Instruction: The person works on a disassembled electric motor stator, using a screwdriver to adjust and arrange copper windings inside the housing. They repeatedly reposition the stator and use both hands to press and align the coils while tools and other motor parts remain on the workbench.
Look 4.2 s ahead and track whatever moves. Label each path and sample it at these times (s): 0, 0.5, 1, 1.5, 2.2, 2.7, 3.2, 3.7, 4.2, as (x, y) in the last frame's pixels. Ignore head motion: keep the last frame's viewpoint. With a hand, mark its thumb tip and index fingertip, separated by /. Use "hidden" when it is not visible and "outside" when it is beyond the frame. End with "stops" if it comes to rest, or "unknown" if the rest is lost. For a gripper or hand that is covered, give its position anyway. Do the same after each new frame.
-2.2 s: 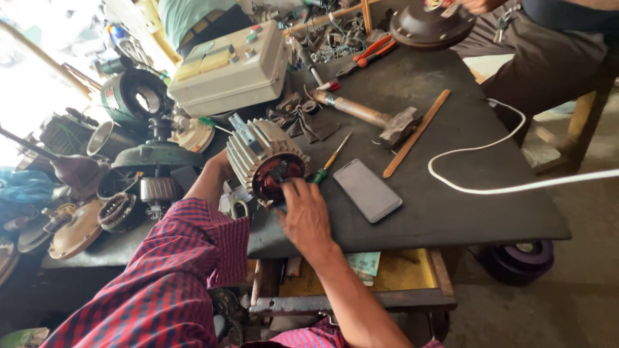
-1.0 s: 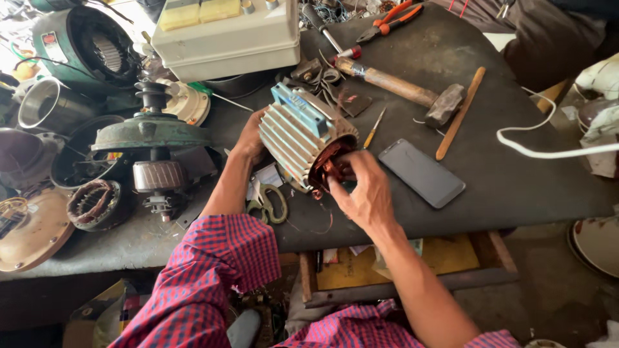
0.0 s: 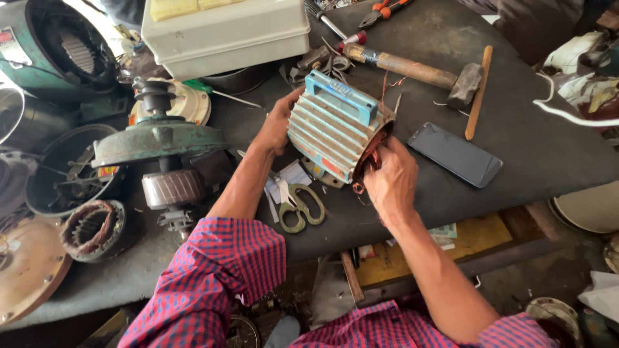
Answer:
finned motor stator with copper windings: (339, 130) (340, 128) (338, 128) (333, 133) (332, 132) (331, 133) (331, 135) (326, 136) (317, 138)
left hand: (316, 110)/(317, 81) (314, 115)/(318, 111) (321, 110)/(330, 101) (312, 120)/(323, 84) (300, 64)/(326, 60) (275, 94)/(297, 73) (287, 120)/(298, 94) (300, 115)/(303, 109) (290, 123)/(294, 127)
right hand: (367, 156)/(368, 148) (373, 162)/(373, 153) (370, 161)/(374, 150) (368, 169)/(373, 159) (367, 171)/(370, 155) (358, 177)/(372, 159) (367, 171)/(373, 153) (366, 173)/(373, 159) (361, 184)/(368, 163)

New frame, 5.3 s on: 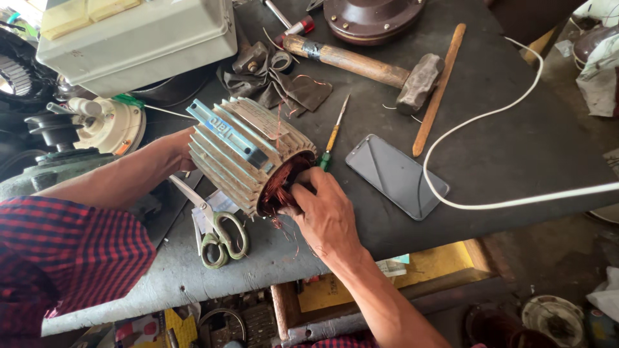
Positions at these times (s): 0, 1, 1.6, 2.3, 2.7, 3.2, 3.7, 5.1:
finned motor stator with copper windings: (251, 157) (262, 151) (268, 146) (256, 148) (254, 152) (250, 156) (250, 156) (261, 152)
left hand: (232, 134)/(241, 138) (234, 126)/(242, 121) (241, 123)/(250, 112) (228, 125)/(230, 111) (226, 126)/(226, 122) (229, 125)/(241, 111) (238, 144)/(245, 144) (234, 133)/(240, 114)
right hand: (285, 209)/(290, 193) (291, 190)/(292, 182) (294, 189)/(292, 179) (289, 208)/(295, 182) (293, 205)/(292, 185) (287, 213)/(293, 192) (285, 213)/(294, 194) (291, 190)/(293, 184)

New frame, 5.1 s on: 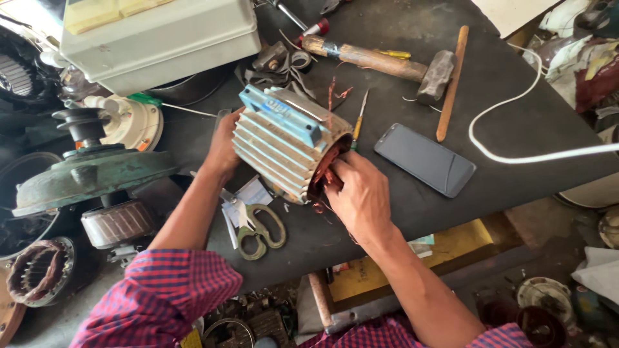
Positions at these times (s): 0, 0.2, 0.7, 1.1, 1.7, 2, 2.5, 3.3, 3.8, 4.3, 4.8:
left hand: (259, 128)/(262, 110) (264, 125)/(270, 111) (267, 122)/(266, 101) (232, 125)/(246, 102) (219, 124)/(231, 114) (216, 123)/(231, 113) (218, 124)/(232, 114) (230, 127)/(233, 118) (228, 128)/(232, 118) (227, 128)/(233, 119) (218, 118)/(230, 109)
right hand: (329, 176)/(331, 170) (329, 177)/(330, 169) (335, 172)/(333, 164) (329, 201)/(338, 172) (331, 222)/(335, 175) (335, 211)/(331, 177) (340, 201)/(332, 175) (331, 171)/(332, 167) stops

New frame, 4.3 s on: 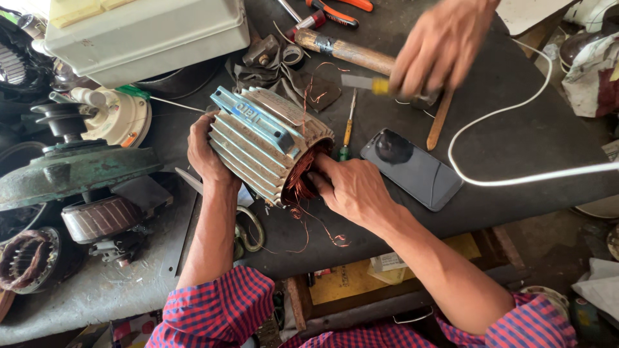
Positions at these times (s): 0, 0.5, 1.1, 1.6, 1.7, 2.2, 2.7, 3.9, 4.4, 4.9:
finned motor stator with copper windings: (270, 146) (270, 145) (286, 149) (264, 156) (265, 156) (256, 160) (247, 162) (224, 159) (256, 151) (276, 144)
left hand: (211, 125)/(219, 116) (198, 117)/(213, 106) (278, 112)/(276, 71) (218, 124)/(210, 91) (222, 125)/(212, 89) (207, 138)/(196, 102) (181, 143)/(172, 111) (129, 123)/(130, 97) (218, 86)/(217, 65) (230, 82)/(210, 46)
right hand: (315, 176)/(320, 169) (314, 175)/(318, 168) (318, 175)/(323, 162) (316, 200)/(293, 181) (316, 200)/(296, 181) (299, 214)/(291, 188) (299, 206)/(295, 195) (278, 204)/(263, 179) (290, 203)/(297, 179) (304, 200)/(312, 175)

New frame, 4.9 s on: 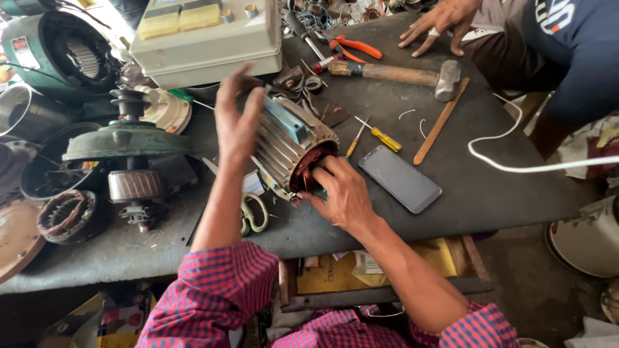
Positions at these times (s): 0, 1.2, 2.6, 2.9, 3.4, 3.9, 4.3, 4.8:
left hand: (263, 91)/(253, 65) (263, 124)/(269, 113) (275, 128)/(284, 117) (278, 128)/(284, 102) (277, 126)/(285, 113) (276, 126)/(283, 107) (274, 122)/(284, 112) (243, 94)/(241, 63)
right hand: (305, 196)/(314, 175) (304, 200)/(317, 177) (316, 177)/(321, 166) (320, 176)/(321, 164) (317, 178)/(321, 163) (320, 178)/(321, 164) (319, 184)/(321, 172) (315, 192)/(322, 162)

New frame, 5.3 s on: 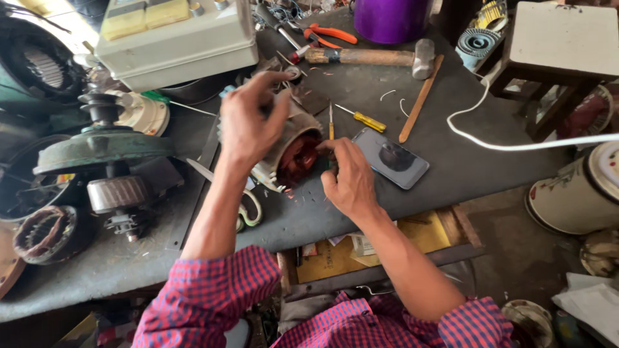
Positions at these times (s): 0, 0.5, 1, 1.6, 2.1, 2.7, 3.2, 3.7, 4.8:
finned motor stator with copper windings: (276, 140) (243, 153) (225, 157) (224, 149) (224, 151) (209, 167) (224, 159) (276, 118) (260, 136)
left hand: (288, 93)/(288, 77) (207, 138)/(201, 115) (173, 143)/(170, 125) (163, 124)/(157, 104) (163, 128)/(157, 108) (145, 171)/(144, 140) (151, 155)/(157, 132) (198, 96)/(220, 84) (188, 133)/(210, 117)
right hand: (332, 170)/(324, 148) (324, 166)/(315, 154) (317, 170)/(309, 165) (317, 169)/(311, 166) (315, 169)/(309, 166) (271, 113)/(243, 109) (274, 128)/(253, 94) (323, 97)/(316, 64) (278, 226)/(275, 209)

